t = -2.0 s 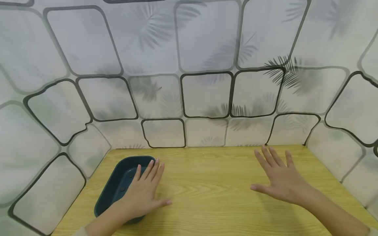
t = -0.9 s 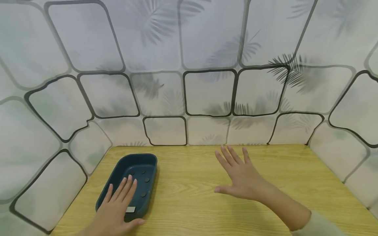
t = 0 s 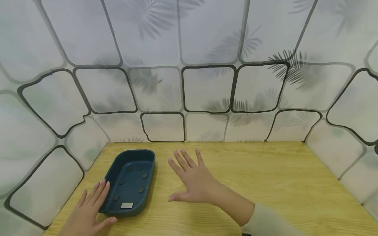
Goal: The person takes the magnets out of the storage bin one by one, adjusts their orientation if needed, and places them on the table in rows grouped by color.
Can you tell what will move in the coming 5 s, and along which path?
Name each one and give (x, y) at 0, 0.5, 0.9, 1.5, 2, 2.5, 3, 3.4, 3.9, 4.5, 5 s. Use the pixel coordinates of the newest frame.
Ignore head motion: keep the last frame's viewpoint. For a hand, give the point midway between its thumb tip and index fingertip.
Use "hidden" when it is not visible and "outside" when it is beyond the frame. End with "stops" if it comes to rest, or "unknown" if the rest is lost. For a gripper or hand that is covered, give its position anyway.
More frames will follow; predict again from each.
dark blue storage bin: (128, 182) (128, 182) (128, 182) (128, 182) (128, 182) (130, 182) (137, 183) (140, 183) (146, 182) (154, 182) (164, 181)
round dark gray magnet: (122, 182) (122, 182) (122, 182) (122, 182) (122, 182) (123, 183) (130, 183) (133, 183) (137, 183) (145, 182) (154, 181)
round dark gray magnet: (116, 198) (116, 198) (116, 198) (116, 198) (116, 198) (118, 199) (125, 199) (128, 200) (134, 199) (142, 198) (152, 197)
left hand: (115, 199) (112, 200) (112, 205) (111, 208) (106, 216) (108, 215) (117, 211) (122, 211) (129, 210) (139, 209) (149, 208)
right hand: (168, 177) (148, 196) (139, 208) (137, 215) (137, 208) (140, 206) (147, 208) (150, 209) (156, 208) (166, 208) (176, 207)

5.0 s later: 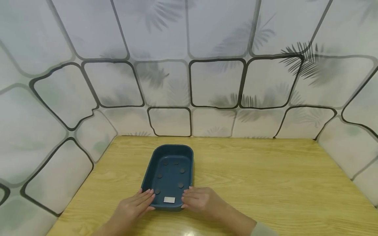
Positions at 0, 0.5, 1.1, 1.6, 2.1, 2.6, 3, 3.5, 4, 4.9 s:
dark blue storage bin: (169, 176) (176, 177) (185, 177) (194, 177) (200, 177) (205, 181) (206, 185) (207, 191) stops
round dark gray magnet: (160, 176) (166, 176) (174, 176) (183, 176) (188, 175) (192, 179) (193, 182) (192, 188) stops
round dark gray magnet: (158, 191) (164, 192) (173, 192) (181, 192) (187, 191) (192, 195) (192, 200) (192, 206) stops
left hand: (155, 202) (163, 202) (175, 204) (184, 203) (191, 202) (195, 210) (195, 216) (195, 227) stops
right hand: (181, 202) (190, 203) (200, 205) (210, 205) (217, 205) (224, 210) (226, 216) (227, 225) (222, 190) (203, 176)

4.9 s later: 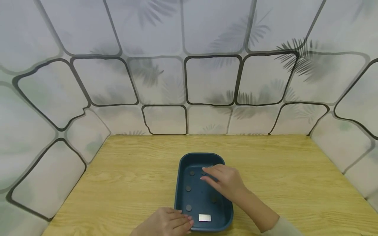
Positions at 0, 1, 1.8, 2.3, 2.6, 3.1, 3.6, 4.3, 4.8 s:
round dark gray magnet: (188, 189) (188, 189) (188, 189) (189, 188) (187, 188) (188, 188) (188, 185) (188, 172) (201, 162)
right hand: (201, 174) (189, 177) (190, 190) (187, 190) (185, 190) (186, 190) (187, 185) (188, 172) (200, 162)

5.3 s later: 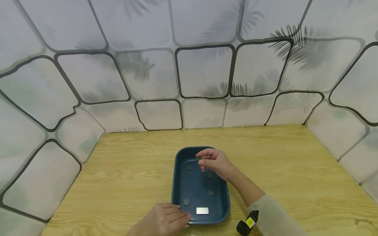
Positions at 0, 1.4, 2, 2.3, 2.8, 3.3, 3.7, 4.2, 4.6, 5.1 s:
round dark gray magnet: (199, 159) (244, 152) (257, 157) (260, 160) (261, 167) (264, 169) stops
right hand: (198, 159) (242, 154) (256, 158) (258, 161) (258, 169) (261, 169) (264, 168) stops

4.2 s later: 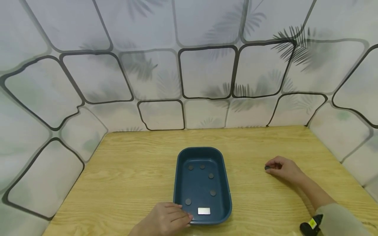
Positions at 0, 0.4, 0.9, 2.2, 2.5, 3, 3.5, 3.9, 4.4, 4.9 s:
right hand: (266, 167) (266, 169) (266, 168) (261, 167) (258, 167) (253, 167) (244, 169) (236, 169) (217, 170) (200, 180)

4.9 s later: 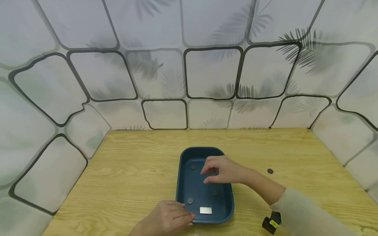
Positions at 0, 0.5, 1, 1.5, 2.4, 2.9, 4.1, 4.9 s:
round dark gray magnet: (190, 201) (190, 201) (190, 201) (189, 200) (189, 198) (189, 191) (199, 181) (219, 174)
right hand: (203, 179) (190, 192) (187, 201) (189, 202) (189, 198) (188, 193) (198, 184) (218, 177)

